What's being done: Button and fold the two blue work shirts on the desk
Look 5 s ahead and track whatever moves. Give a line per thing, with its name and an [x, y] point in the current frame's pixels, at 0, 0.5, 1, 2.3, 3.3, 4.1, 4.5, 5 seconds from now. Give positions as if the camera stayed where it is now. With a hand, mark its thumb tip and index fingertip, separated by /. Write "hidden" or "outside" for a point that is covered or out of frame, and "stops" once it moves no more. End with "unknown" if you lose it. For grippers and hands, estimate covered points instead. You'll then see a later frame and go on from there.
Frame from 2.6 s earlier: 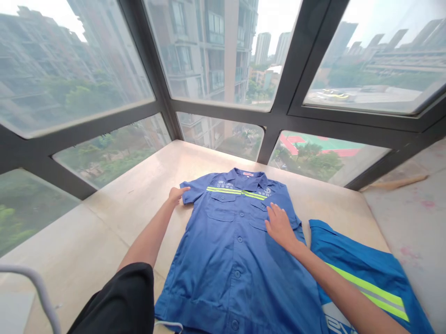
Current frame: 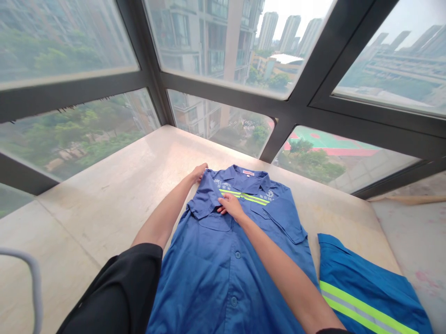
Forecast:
purple-blue work shirt with reflective stripes: [237, 243] [238, 242] [238, 242] [236, 256] [235, 268] [239, 286] [244, 303] [246, 312]
left hand: [212, 169]/[208, 172] [211, 169]/[209, 170] [206, 165]/[205, 171] [182, 209]/[181, 208] [176, 240]/[170, 245] [165, 247]/[160, 258] [165, 297]/[152, 291] [164, 281]/[163, 265]
right hand: [218, 199]/[219, 199] [224, 195]/[224, 196] [223, 196]/[224, 194] [228, 200]/[228, 191] [223, 202]/[219, 196] [252, 239]/[253, 224] [252, 253]/[251, 234] [261, 290]/[258, 266]

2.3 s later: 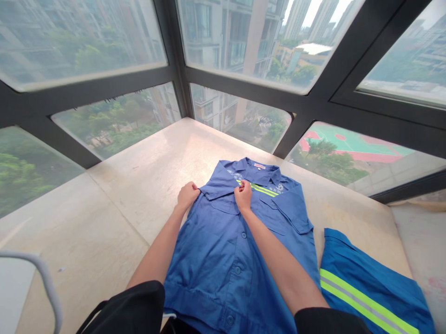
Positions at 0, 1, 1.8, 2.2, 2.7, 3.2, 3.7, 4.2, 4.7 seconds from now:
purple-blue work shirt with reflective stripes: [242, 232] [241, 239] [243, 254] [247, 264] [248, 270] [249, 266] [249, 266] [253, 262] [255, 272]
left hand: [197, 191]/[197, 190] [191, 215]/[186, 218] [182, 219]/[178, 228] [182, 254]/[171, 250] [182, 243]/[181, 232] [242, 287]/[233, 260] [229, 261]/[222, 239] [211, 290]/[216, 283] [208, 288]/[203, 291]
right hand: [238, 188]/[240, 180] [234, 189]/[231, 184] [258, 224]/[261, 212] [257, 236]/[258, 220] [262, 266]/[261, 247] [260, 281]/[263, 256] [265, 258]/[267, 238] [254, 319]/[251, 305] [262, 318]/[262, 318]

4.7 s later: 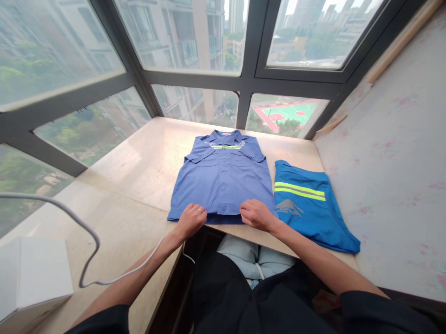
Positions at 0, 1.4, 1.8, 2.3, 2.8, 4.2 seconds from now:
purple-blue work shirt with reflective stripes: [223, 176] [219, 179] [219, 180] [219, 180] [228, 187] [218, 185]
left hand: [205, 213]/[202, 218] [189, 217]/[196, 217] [166, 214]/[178, 208] [144, 208]/[161, 197] [176, 166]/[179, 170] [213, 170]/[207, 164]
right hand: [241, 215]/[243, 217] [258, 211]/[253, 213] [268, 203]/[264, 204] [292, 193]/[287, 196] [264, 156]/[267, 164] [219, 177]/[218, 167]

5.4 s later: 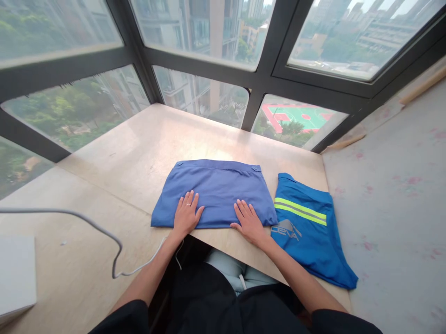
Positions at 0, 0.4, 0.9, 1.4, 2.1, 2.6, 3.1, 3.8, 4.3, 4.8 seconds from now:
purple-blue work shirt with reflective stripes: [215, 193] [215, 193] [215, 193] [215, 193] [215, 193] [215, 193] [210, 192] [216, 200] [226, 202] [231, 198]
left hand: [203, 206]/[198, 193] [186, 200]/[179, 188] [177, 196]/[173, 184] [175, 192]/[172, 181] [161, 204]/[143, 203] [151, 210]/[150, 210] [152, 201]/[147, 203] [152, 189]/[153, 186] [208, 198]/[213, 184] [216, 214]/[228, 194]
right hand: [230, 223]/[234, 204] [241, 223]/[247, 204] [259, 221]/[262, 204] unknown

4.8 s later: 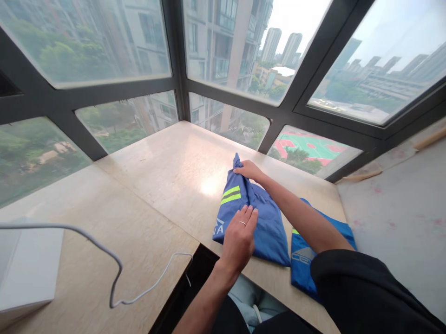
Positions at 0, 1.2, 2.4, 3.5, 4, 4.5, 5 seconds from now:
purple-blue work shirt with reflective stripes: [251, 215] [258, 218] [258, 220] [258, 225] stops
left hand: [246, 228]/[260, 210] [280, 259]/[288, 255] [226, 243]/[237, 223] [260, 208]/[254, 192] [253, 205]/[246, 190] [262, 204]/[260, 189] [251, 199]/[247, 187]
right hand: [234, 171]/[238, 174] [279, 198]/[277, 196] [259, 224]/[262, 212] [260, 201]/[265, 190] [263, 203]/[268, 194] stops

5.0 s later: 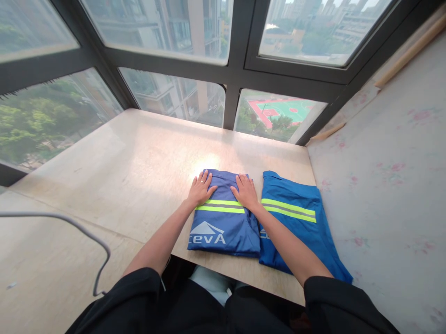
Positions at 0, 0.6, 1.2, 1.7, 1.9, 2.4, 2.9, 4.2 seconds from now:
purple-blue work shirt with reflective stripes: [224, 212] [226, 214] [228, 215] [215, 224] [207, 228] [211, 227] [287, 224] [290, 225]
left hand: [215, 187]/[211, 174] [200, 230]/[195, 229] [211, 238]/[208, 230] [187, 255]/[188, 241] [180, 265]/[182, 249] [190, 262]/[189, 248] [267, 254]/[257, 237] [291, 280]/[305, 252]
right hand: [232, 187]/[236, 176] [235, 189]/[237, 177] [235, 275]/[214, 282] [255, 226]/[239, 231] [238, 210]/[232, 213] [222, 195]/[223, 193] [313, 194]/[312, 190] [270, 189]/[270, 176]

